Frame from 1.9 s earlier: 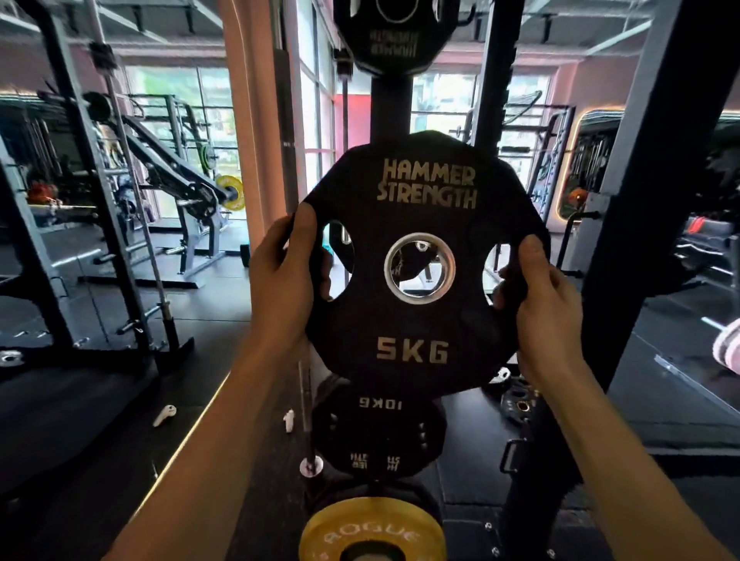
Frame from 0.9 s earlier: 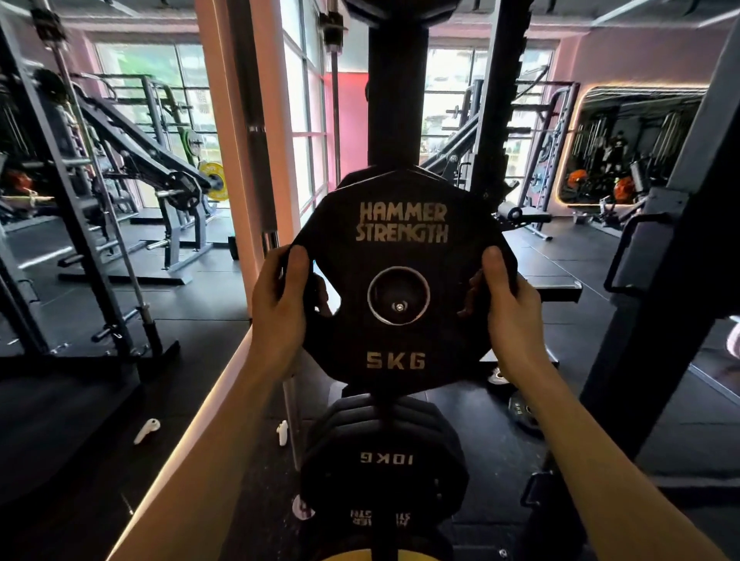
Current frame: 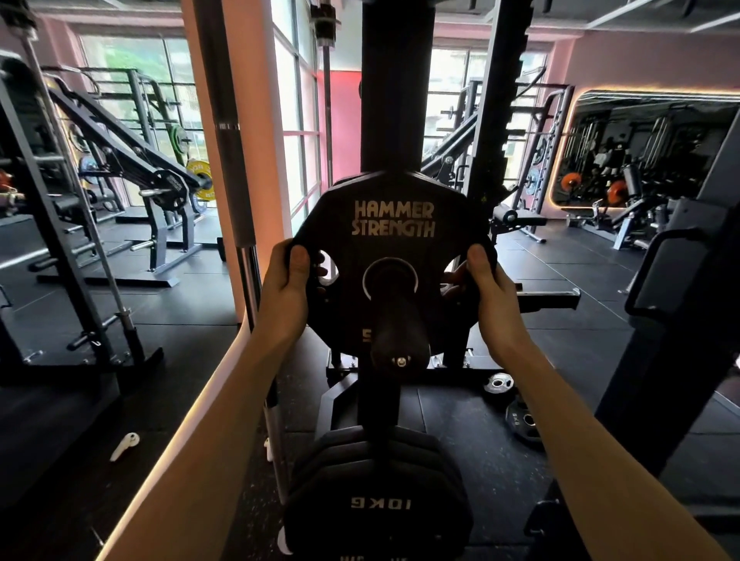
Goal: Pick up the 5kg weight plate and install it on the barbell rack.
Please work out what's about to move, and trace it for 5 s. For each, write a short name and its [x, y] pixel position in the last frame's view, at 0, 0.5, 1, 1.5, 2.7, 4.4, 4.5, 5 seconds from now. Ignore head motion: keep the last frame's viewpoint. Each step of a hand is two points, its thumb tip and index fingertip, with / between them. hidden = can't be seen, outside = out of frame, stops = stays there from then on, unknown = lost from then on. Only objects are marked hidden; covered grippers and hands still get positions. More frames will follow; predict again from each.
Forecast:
black 5kg weight plate: [391, 278] [390, 271] [391, 261] hidden hidden hidden hidden hidden
left hand: [301, 241]/[313, 245] [308, 305]/[294, 295] outside outside unknown
right hand: [470, 244]/[453, 273] [449, 306]/[464, 307] [456, 553]/outside outside unknown

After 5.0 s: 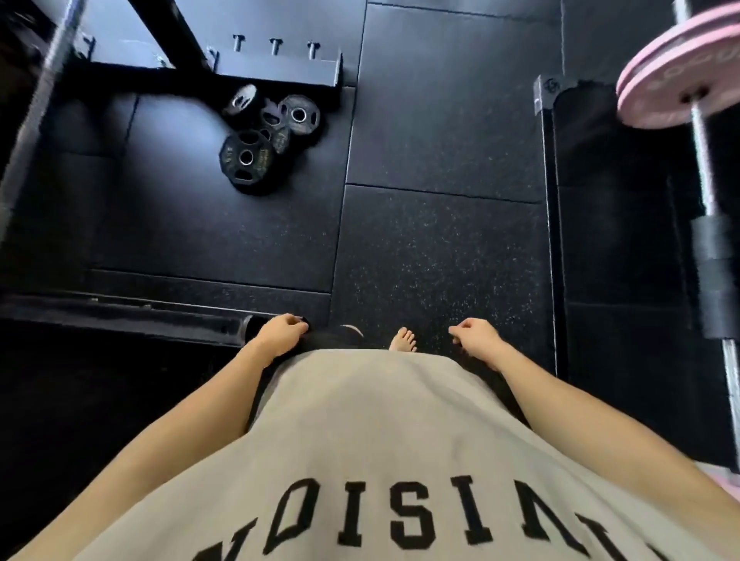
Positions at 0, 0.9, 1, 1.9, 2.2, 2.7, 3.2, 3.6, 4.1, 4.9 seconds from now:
black 5kg weight plate: [246, 157] [246, 157] [246, 157] [246, 157] [242, 160] [239, 159] [215, 116] outside outside outside
left hand: [305, 322]/[303, 329] [212, 143]/[218, 148] [211, 136]/[216, 141] [237, 181]/[239, 184] [242, 179]/[240, 189] [242, 178]/[241, 184] [208, 135]/[199, 135] [130, 21]/[122, 17] outside outside
right hand: [449, 326]/[451, 335] [312, 72]/[315, 75] [300, 63]/[304, 65] [241, 129]/[249, 131] [244, 139]/[244, 128] [241, 136]/[242, 129] [229, 96]/[228, 93] outside outside outside

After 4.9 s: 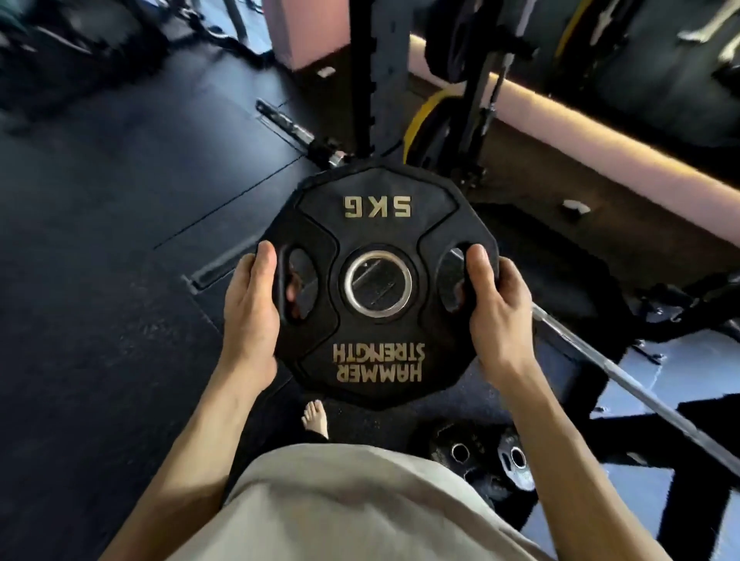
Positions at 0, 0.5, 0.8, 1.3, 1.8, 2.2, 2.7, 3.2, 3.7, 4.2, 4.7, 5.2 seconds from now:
black 5kg weight plate: [378, 283] outside outside outside outside outside outside outside outside outside outside outside
left hand: [258, 245]/[283, 255] outside outside outside outside outside outside outside outside outside outside outside
right hand: [469, 247]/[462, 277] [32, 311]/[58, 349] outside outside outside outside outside outside outside outside outside outside

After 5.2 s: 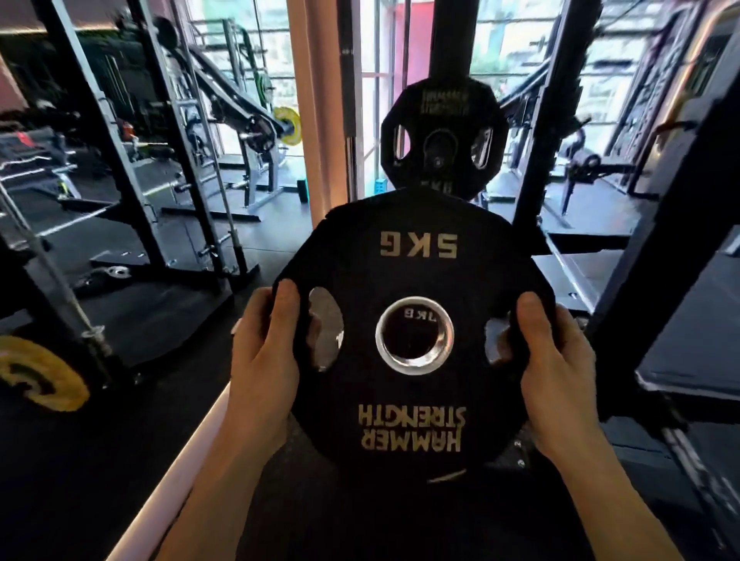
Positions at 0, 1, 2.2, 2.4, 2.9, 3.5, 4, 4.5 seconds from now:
black 5kg weight plate: [414, 335] [445, 163] [445, 149] [445, 149] [442, 136] hidden hidden hidden
left hand: [294, 272]/[313, 301] [379, 110]/[386, 140] [393, 115]/[397, 119] [397, 130]/[391, 129] [397, 261]/[390, 263] [386, 454]/[374, 460] outside outside
right hand: [531, 289]/[511, 310] [513, 123]/[499, 142] [501, 116]/[489, 129] [487, 133]/[494, 149] [482, 263]/[485, 279] [477, 474]/[482, 493] outside outside

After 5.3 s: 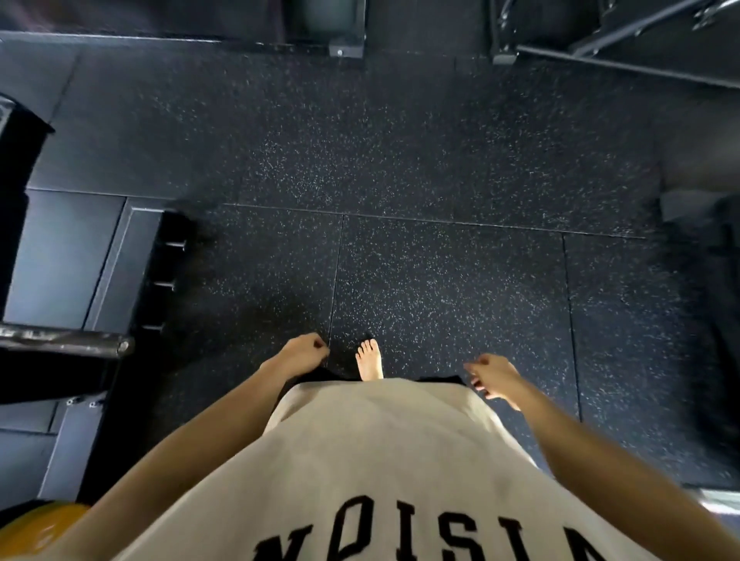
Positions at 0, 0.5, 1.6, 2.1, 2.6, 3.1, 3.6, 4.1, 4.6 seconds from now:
left hand: [326, 349]/[324, 351] [315, 213]/[312, 221] [144, 36]/[153, 52] [49, 33]/[60, 46] outside outside outside outside outside
right hand: [468, 368]/[470, 377] [442, 189]/[448, 189] outside outside outside outside outside outside outside

